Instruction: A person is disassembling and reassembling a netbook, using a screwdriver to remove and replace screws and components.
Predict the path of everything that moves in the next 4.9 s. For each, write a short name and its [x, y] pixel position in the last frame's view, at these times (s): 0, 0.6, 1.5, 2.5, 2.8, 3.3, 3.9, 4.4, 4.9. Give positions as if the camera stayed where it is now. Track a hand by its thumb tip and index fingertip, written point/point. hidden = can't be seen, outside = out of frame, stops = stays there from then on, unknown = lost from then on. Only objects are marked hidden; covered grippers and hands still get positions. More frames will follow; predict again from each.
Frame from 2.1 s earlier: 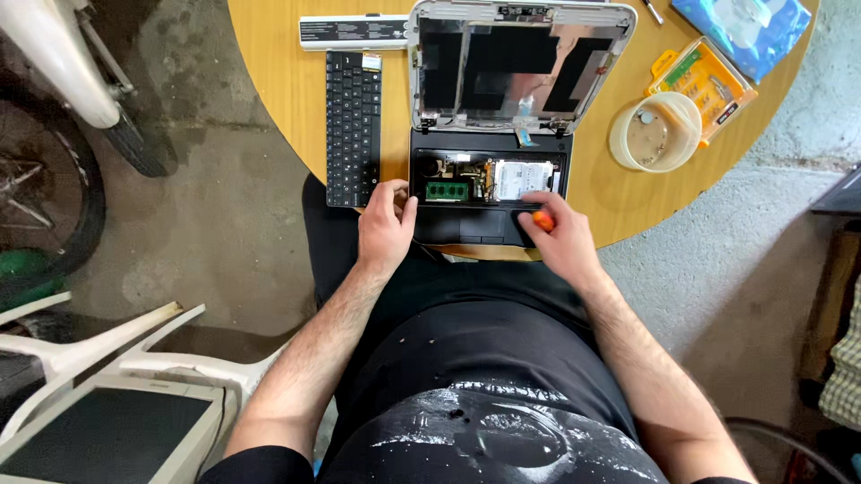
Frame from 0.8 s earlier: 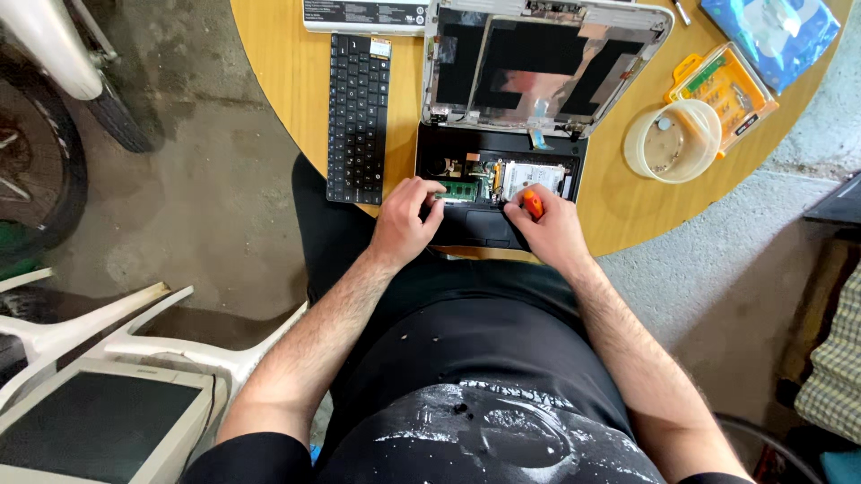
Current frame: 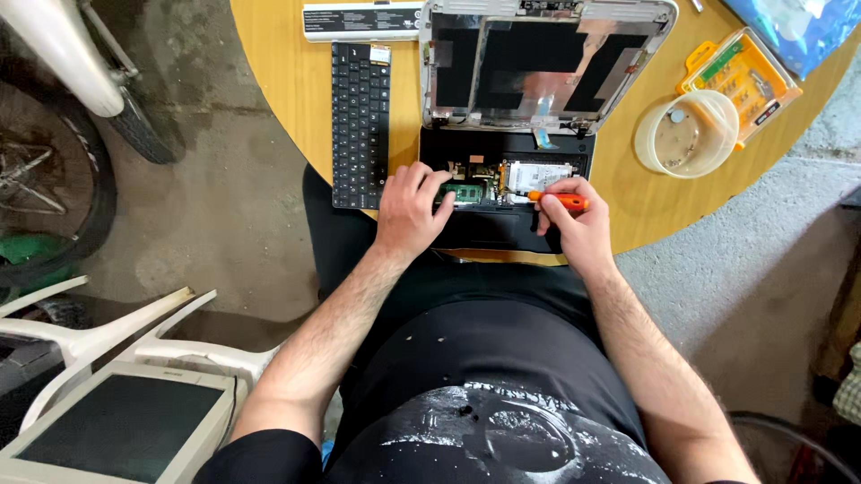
orange-handled screwdriver: [556, 200] [607, 234] [632, 216] [629, 183] [635, 182] [627, 155] [629, 156] [617, 153] [605, 161]
partly disassembled netbook: [507, 151] [504, 150] [502, 150] [503, 147] [500, 148] [487, 144] stops
left hand: [450, 193]/[446, 181] [424, 226]/[416, 198] [478, 241]/[475, 210] [490, 193]/[477, 143] [482, 203]/[465, 146] [474, 204]/[451, 148] stops
right hand: [546, 200]/[550, 192] [610, 244]/[608, 225] [629, 199]/[626, 206] [606, 166]/[620, 176] [622, 161]/[617, 163] [605, 139]/[610, 144] [607, 138]/[612, 143] [590, 140]/[601, 144] [576, 143]/[585, 147]

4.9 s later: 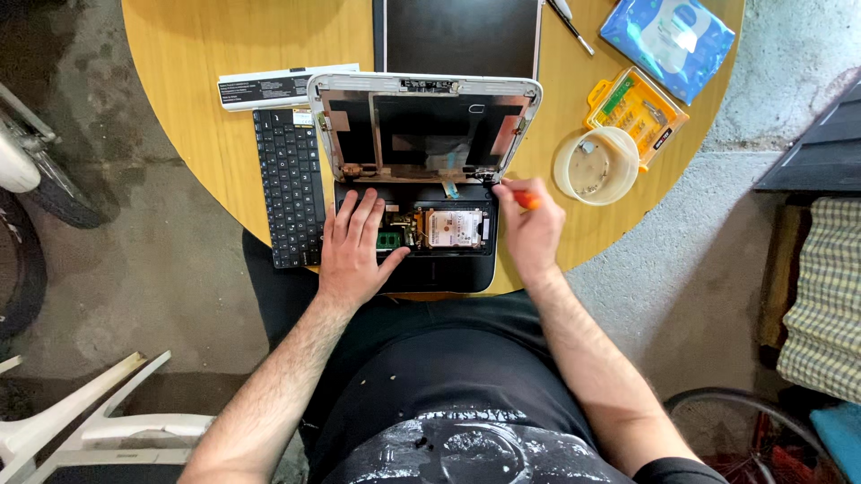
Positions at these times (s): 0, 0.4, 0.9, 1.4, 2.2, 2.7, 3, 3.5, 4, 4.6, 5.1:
orange-handled screwdriver: [523, 198] [537, 192] [592, 217] [616, 196] [559, 181] [552, 182] [551, 185] [536, 189] [551, 174] stops
round translucent plastic tub of screws: [596, 165] [596, 165] [601, 161] [634, 134] [644, 111] stops
right hand: [496, 184]/[504, 187] [511, 179]/[514, 182] [580, 202]/[585, 193] [616, 180]/[609, 180] [530, 174]/[550, 169] [525, 173]/[548, 175] [526, 176]/[549, 176] [511, 177]/[532, 181] [520, 172]/[540, 171] [531, 175]/[544, 172] [522, 184]/[543, 173]

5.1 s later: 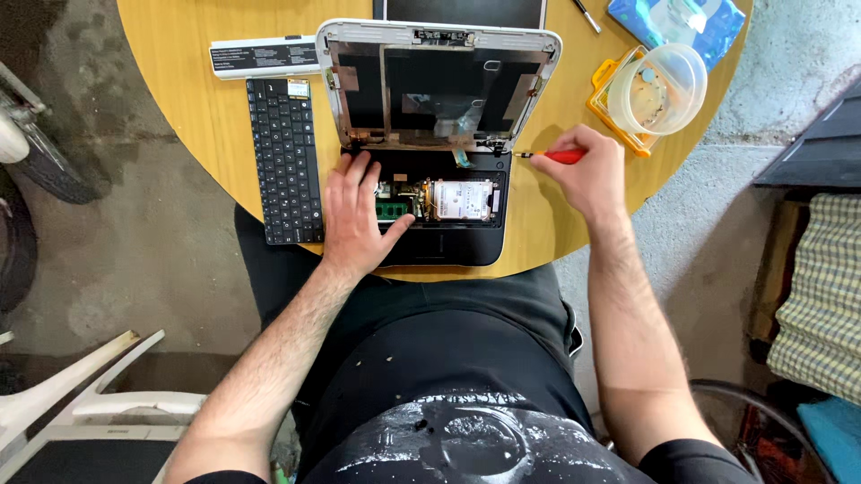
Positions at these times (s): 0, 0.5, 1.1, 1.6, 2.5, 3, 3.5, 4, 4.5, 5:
orange-handled screwdriver: [556, 157] [533, 158] [540, 184] [533, 200] [533, 207] [533, 211] [521, 239] [523, 243] [525, 247] [517, 244]
left hand: [414, 214]/[379, 165] [384, 196]/[332, 150] [396, 201]/[341, 148] [397, 200]/[345, 149] [399, 200]/[346, 151] [397, 198]/[348, 150] [393, 197]/[346, 149] [394, 196]/[348, 150] [396, 201]/[346, 149] [400, 208]/[348, 148]
right hand: [528, 161]/[550, 150] [527, 160]/[528, 153] [527, 185]/[520, 175] [523, 202]/[519, 197] [518, 208]/[522, 214] [514, 211]/[508, 205] [514, 238]/[516, 241] [509, 251]/[507, 256] [508, 251]/[510, 244] [509, 248]/[508, 246]

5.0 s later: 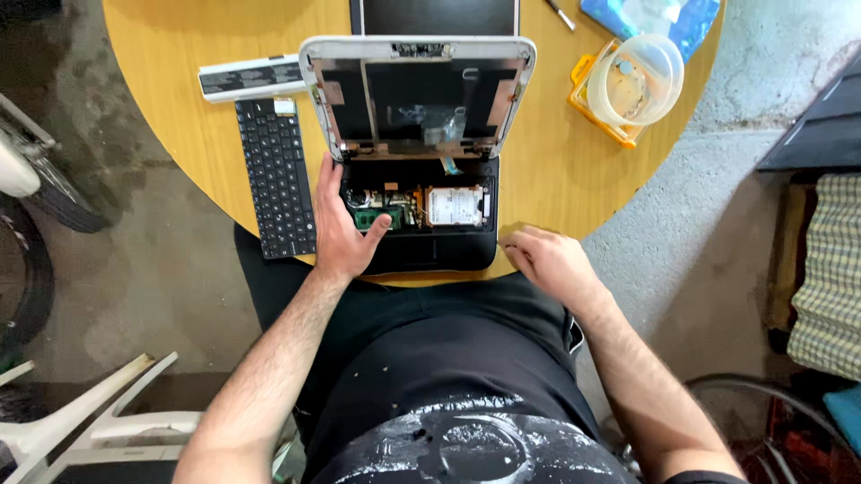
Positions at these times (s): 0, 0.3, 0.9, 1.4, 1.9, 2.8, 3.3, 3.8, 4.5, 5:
orange-handled screwdriver: [513, 246] [533, 198] [517, 167] hidden hidden [530, 267] [553, 236] [564, 220] [564, 242] [561, 186]
partly disassembled netbook: [417, 167] [418, 166] [419, 167] [419, 167] [418, 168] [421, 168] [399, 170] [413, 206] [427, 221] [447, 229]
left hand: [394, 217]/[341, 162] [393, 214]/[342, 163] [391, 214]/[345, 165] [391, 213]/[346, 166] [392, 215]/[346, 167] [319, 134]/[334, 125] [330, 248]/[300, 189] [374, 273]/[373, 222] [359, 250]/[275, 189] [384, 330]/[374, 324]
right hand: [505, 250]/[504, 249] [520, 199]/[519, 196] [515, 168]/[514, 167] [518, 158]/[517, 169] [515, 165]/[522, 164] [517, 239]/[512, 248] [563, 206]/[552, 204] [572, 184]/[562, 184] [573, 209]/[560, 207] [556, 182]/[548, 183]

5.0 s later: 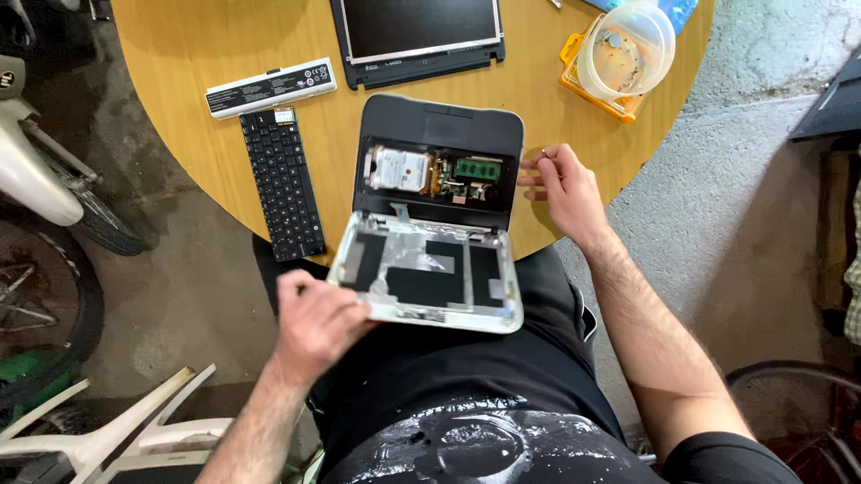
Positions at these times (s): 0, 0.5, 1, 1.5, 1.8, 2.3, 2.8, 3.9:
orange-handled screwdriver: [549, 164] [546, 215] [566, 215] [555, 218] [555, 217] [551, 213] [552, 219] [546, 223]
partly disassembled netbook: [433, 215] [433, 235] stops
left hand: [377, 317]/[368, 312] [417, 315]/[412, 304] [499, 212]/[504, 170] [509, 185]/[480, 108] [507, 183]/[478, 109] [513, 182]/[478, 106] [512, 182]/[477, 106] [482, 221]/[500, 194]
right hand: [543, 160]/[535, 162] [537, 216]/[531, 191] [540, 213]/[565, 200] [525, 216]/[541, 210] [523, 213]/[541, 209] [520, 212]/[543, 218] [523, 213]/[541, 220] [521, 218]/[539, 212]

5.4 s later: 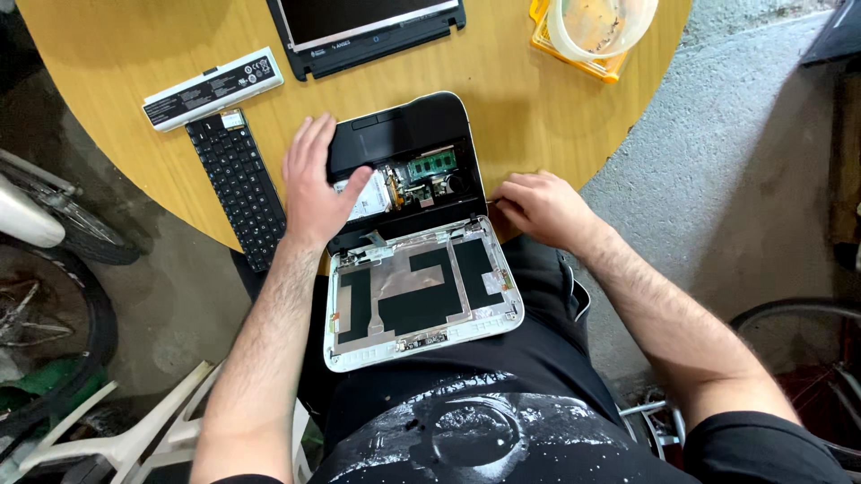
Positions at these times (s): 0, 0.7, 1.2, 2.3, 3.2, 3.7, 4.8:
left hand: [374, 168]/[337, 119] [321, 190]/[306, 134] [459, 218]/[462, 122] [469, 202]/[474, 164] [386, 146]/[360, 116] [382, 153]/[358, 118] [387, 157]/[358, 125]
right hand: [493, 204]/[502, 203] [474, 215]/[497, 208] [488, 201]/[502, 206] [501, 207]/[508, 208] [492, 136]/[493, 139] [480, 131]/[484, 149] [476, 109]/[482, 115]

